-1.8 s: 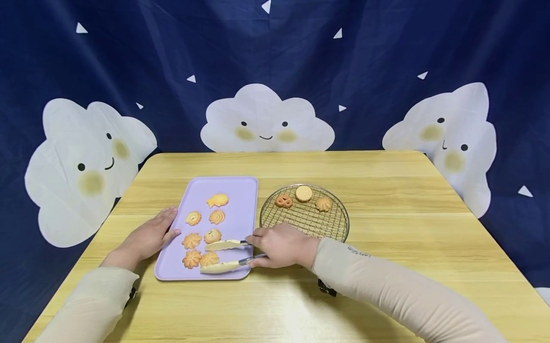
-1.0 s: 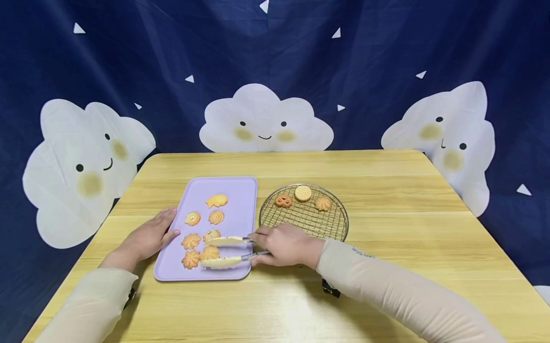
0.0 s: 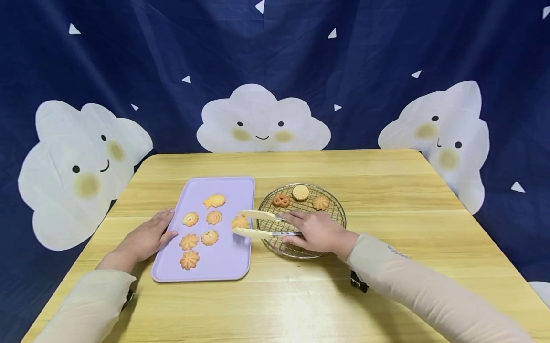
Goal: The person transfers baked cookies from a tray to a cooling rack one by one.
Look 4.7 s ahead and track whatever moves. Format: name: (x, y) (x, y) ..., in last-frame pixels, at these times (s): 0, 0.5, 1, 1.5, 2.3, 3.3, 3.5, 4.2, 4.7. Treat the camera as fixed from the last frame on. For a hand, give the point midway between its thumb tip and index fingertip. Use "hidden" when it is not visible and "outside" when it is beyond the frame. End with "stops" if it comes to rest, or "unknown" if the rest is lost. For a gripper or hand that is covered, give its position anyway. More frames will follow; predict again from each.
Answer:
metal tongs with cream tips: (274, 226) (298, 219) (313, 216) (331, 216) (347, 220) (359, 222) (361, 221) (347, 217) (324, 214)
golden ridged flower cookie: (241, 223) (266, 213) (281, 209) (297, 209) (314, 216) (325, 218) stops
right hand: (281, 229) (304, 222) (320, 219) (338, 220) (356, 224) (368, 224) (369, 224) (355, 219) (330, 216)

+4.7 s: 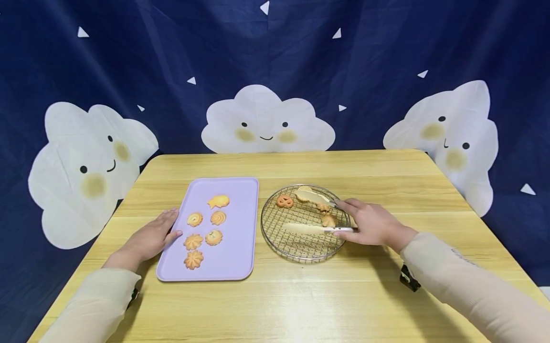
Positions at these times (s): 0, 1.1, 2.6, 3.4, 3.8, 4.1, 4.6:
metal tongs with cream tips: (327, 215) (272, 221) (244, 234) (244, 235) (248, 228) (256, 222) (277, 214)
round cookie with dark specks: (214, 238) (214, 238) (214, 238) (214, 235) (216, 228) (224, 219) (243, 208)
right hand: (334, 217) (278, 220) (250, 234) (250, 235) (255, 230) (263, 224) (283, 217)

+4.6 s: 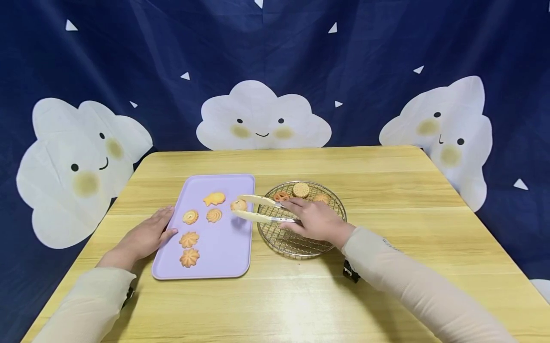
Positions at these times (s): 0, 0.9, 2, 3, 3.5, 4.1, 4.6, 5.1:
metal tongs with cream tips: (273, 212) (313, 205) (331, 209) (328, 209) (309, 209) (277, 215) (258, 221) (243, 231)
round cookie with dark specks: (239, 206) (280, 199) (301, 204) stops
right hand: (279, 214) (319, 208) (338, 211) (335, 210) (315, 209) (282, 215) (264, 221) (249, 230)

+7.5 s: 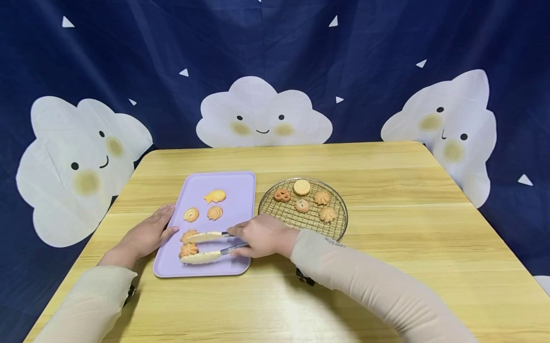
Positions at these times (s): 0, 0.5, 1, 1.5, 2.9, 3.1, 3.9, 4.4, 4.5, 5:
metal tongs with cream tips: (222, 243) (232, 237) (252, 229) (275, 220) (324, 211) (330, 212) (343, 218) (344, 220) (344, 219) (335, 207)
browned star-shaped piped cookie: (189, 251) (197, 241) (217, 230) (241, 219) (291, 209) (296, 210) (308, 221) (309, 224) stops
right hand: (227, 244) (239, 237) (259, 229) (281, 221) (331, 213) (337, 213) (350, 219) (351, 220) (350, 219) (343, 209)

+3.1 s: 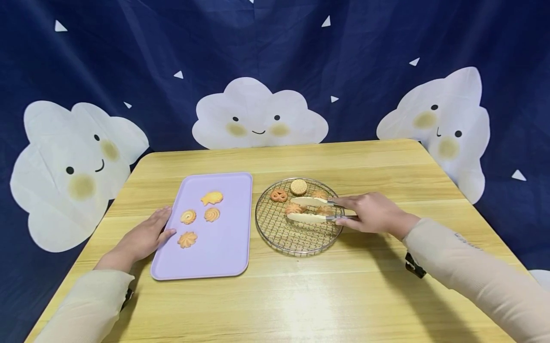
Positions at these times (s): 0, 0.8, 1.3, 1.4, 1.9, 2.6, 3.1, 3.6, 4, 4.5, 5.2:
metal tongs with cream tips: (327, 212) (340, 217) (341, 218) (341, 218) (332, 206) (302, 204) (276, 205) (255, 209) (246, 212) (238, 212) (236, 213)
browned star-shaped piped cookie: (293, 210) (305, 220) (306, 223) stops
right hand: (334, 212) (347, 217) (347, 218) (347, 217) (339, 207) (308, 203) (282, 204) (261, 209) (251, 212) (244, 213) (244, 219)

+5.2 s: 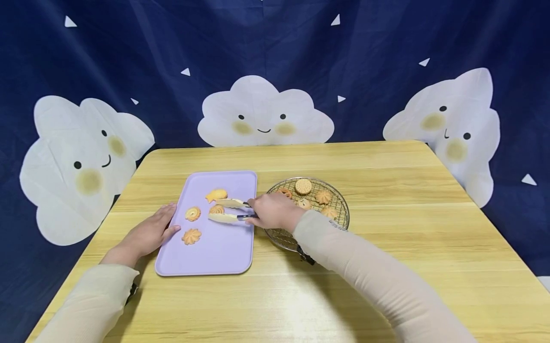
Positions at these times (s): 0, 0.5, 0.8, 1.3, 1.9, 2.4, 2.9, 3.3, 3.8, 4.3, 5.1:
metal tongs with cream tips: (241, 212) (243, 210) (249, 205) (266, 203) (288, 209) (303, 214) (320, 217) (332, 219) (346, 221) (359, 224) (365, 227)
round swirl cookie: (217, 211) (217, 208) (220, 203) (234, 199) (254, 205) (269, 212) (284, 217) (296, 220) (311, 224) (323, 227) (329, 230)
right hand: (249, 218) (248, 211) (254, 207) (271, 205) (294, 210) (310, 214) (327, 219) (339, 222) (354, 223) (366, 226) (373, 229)

